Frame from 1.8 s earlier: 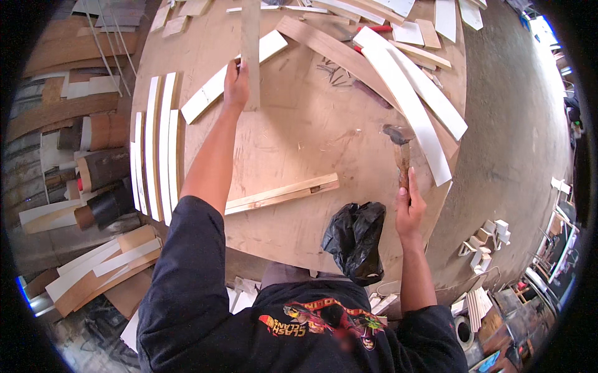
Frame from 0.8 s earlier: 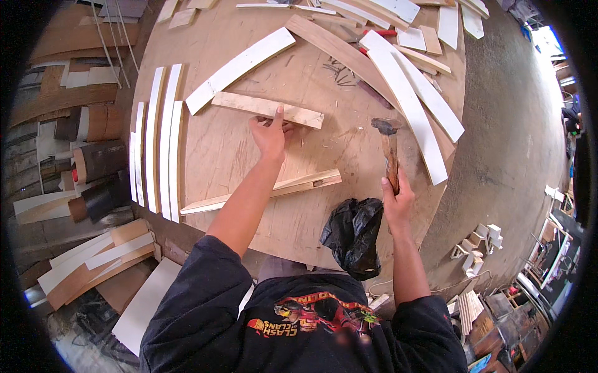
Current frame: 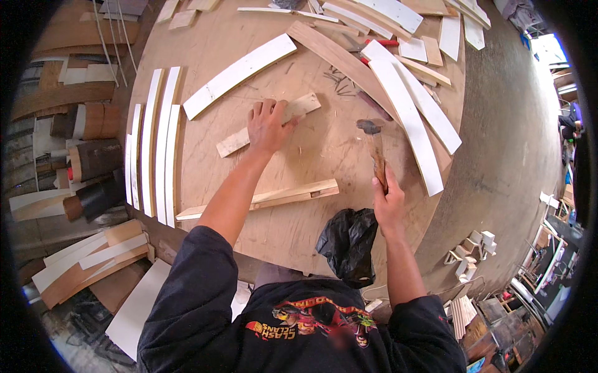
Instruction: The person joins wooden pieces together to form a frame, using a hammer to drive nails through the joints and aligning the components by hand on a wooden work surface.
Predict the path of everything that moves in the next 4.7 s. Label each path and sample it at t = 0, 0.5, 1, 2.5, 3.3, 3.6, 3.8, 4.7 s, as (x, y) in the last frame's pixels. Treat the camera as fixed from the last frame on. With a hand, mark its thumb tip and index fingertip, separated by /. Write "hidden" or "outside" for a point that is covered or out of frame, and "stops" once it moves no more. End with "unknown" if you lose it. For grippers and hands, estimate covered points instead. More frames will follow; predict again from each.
hammer with wooden handle: (377, 151) (349, 128) (361, 158) (361, 147) (350, 135) (363, 132) (356, 133) (369, 136)
left hand: (297, 120)/(287, 105) (290, 90)/(283, 83) (303, 108)/(295, 108) (301, 99)/(293, 75) unknown
right hand: (375, 179)/(385, 162) (351, 154)/(359, 134) (370, 167)/(376, 150) (371, 157)/(360, 132) (355, 164)/(357, 137) (360, 163)/(367, 136) stops

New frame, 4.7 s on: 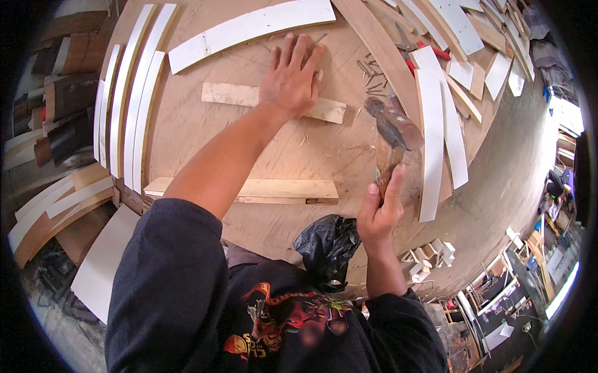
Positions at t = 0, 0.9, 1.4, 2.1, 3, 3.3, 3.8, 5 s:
short pale wooden strip: (274, 101) (275, 98) (273, 85) (275, 95) (270, 96) stops
left hand: (318, 73)/(322, 46) (321, 89)/(321, 68) (324, 95)/(316, 75) (320, 56)/(314, 83) (358, 79)/(352, 71) (364, 80)/(355, 72) (360, 75)/(354, 71) (354, 92)/(349, 82)
right hand: (369, 182)/(390, 158) (386, 180)/(406, 164) (383, 176)/(398, 164) stops

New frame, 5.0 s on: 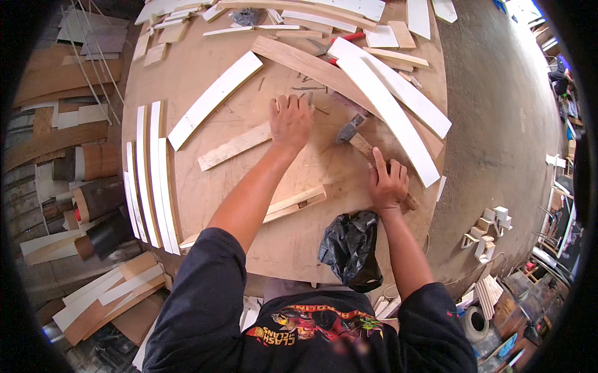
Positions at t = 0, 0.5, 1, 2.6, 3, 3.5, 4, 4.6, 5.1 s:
hammer with wooden handle: (367, 152) (366, 153) (381, 163) (366, 151) (367, 150) (369, 150) (364, 150) (350, 149) (319, 150)
left hand: (311, 109)/(302, 104) (304, 107)/(300, 102) (306, 134)/(302, 130) (291, 130)/(287, 125) (291, 130)/(288, 125) (293, 132)/(290, 126) stops
right hand: (373, 165)/(377, 147) (373, 166)/(376, 147) (338, 144)/(333, 130) (373, 164)/(380, 153) (375, 166)/(384, 153) (373, 168)/(385, 155) (373, 168)/(384, 158) (361, 171)/(366, 153) (336, 171)/(335, 141)

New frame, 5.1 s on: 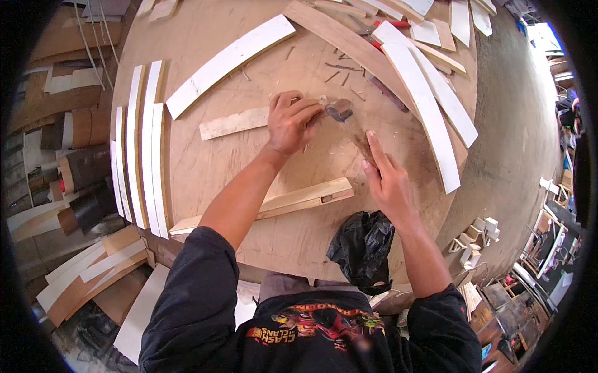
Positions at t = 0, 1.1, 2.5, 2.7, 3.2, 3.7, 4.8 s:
hammer with wooden handle: (359, 140) (375, 137) (361, 135) (358, 129) (360, 135) (394, 145) (402, 156)
short pale wooden strip: (263, 117) (262, 118) (263, 118) (262, 118) (263, 119) (262, 116) (302, 131)
left hand: (318, 116)/(320, 108) (313, 120)/(316, 105) (295, 82)/(281, 71) (293, 81)/(281, 70) (293, 83)/(280, 72) (301, 107)/(292, 88) (315, 173)/(342, 161)
right hand: (366, 165)/(372, 132) (376, 168)/(386, 134) (367, 162)/(378, 129) (364, 162)/(370, 127) (368, 161)/(373, 131) (398, 166)/(403, 145) (339, 199)/(364, 175)

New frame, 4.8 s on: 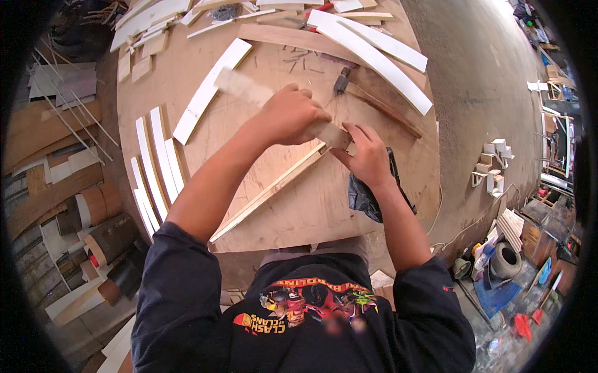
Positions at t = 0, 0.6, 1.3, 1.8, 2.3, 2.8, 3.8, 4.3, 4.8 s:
short pale wooden strip: (285, 110) (306, 89) (296, 93) (291, 94) (290, 94) (293, 92) (296, 95) (297, 95) (299, 91)
long notched wooden frame piece: (273, 188) (273, 188) (296, 167) (291, 171) (290, 170) (290, 170) (291, 171) (290, 173) (294, 170)
left hand: (307, 137)/(324, 120) (340, 125)/(332, 125) (327, 118)/(321, 121) (321, 119)/(315, 121) (319, 121)/(315, 123) (325, 123)/(319, 123) (324, 118)/(319, 121) (322, 115)/(320, 116) (328, 119)/(322, 119)
right hand: (335, 151)/(345, 123) (329, 143)/(344, 126) (327, 148)/(332, 129) (324, 145)/(328, 127) (327, 143)/(328, 128) (327, 143)/(329, 127) (324, 142)/(328, 125) (323, 142)/(328, 124) (383, 107)/(396, 96)

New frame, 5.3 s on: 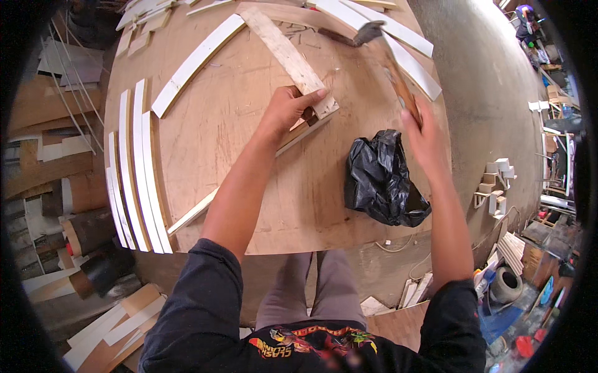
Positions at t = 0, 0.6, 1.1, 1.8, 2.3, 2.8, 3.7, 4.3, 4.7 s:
hammer with wooden handle: (392, 73) (380, 132) (372, 134) (393, 129) (393, 129) (374, 134) (406, 126) (374, 142) (381, 138)
right hand: (405, 112)/(412, 104) (398, 189)/(403, 155) (395, 187)/(402, 154) (409, 195)/(420, 159) (408, 193)/(418, 160) (393, 190)/(400, 157) (396, 192)/(405, 160) (391, 202)/(398, 174) (392, 194)/(401, 160)

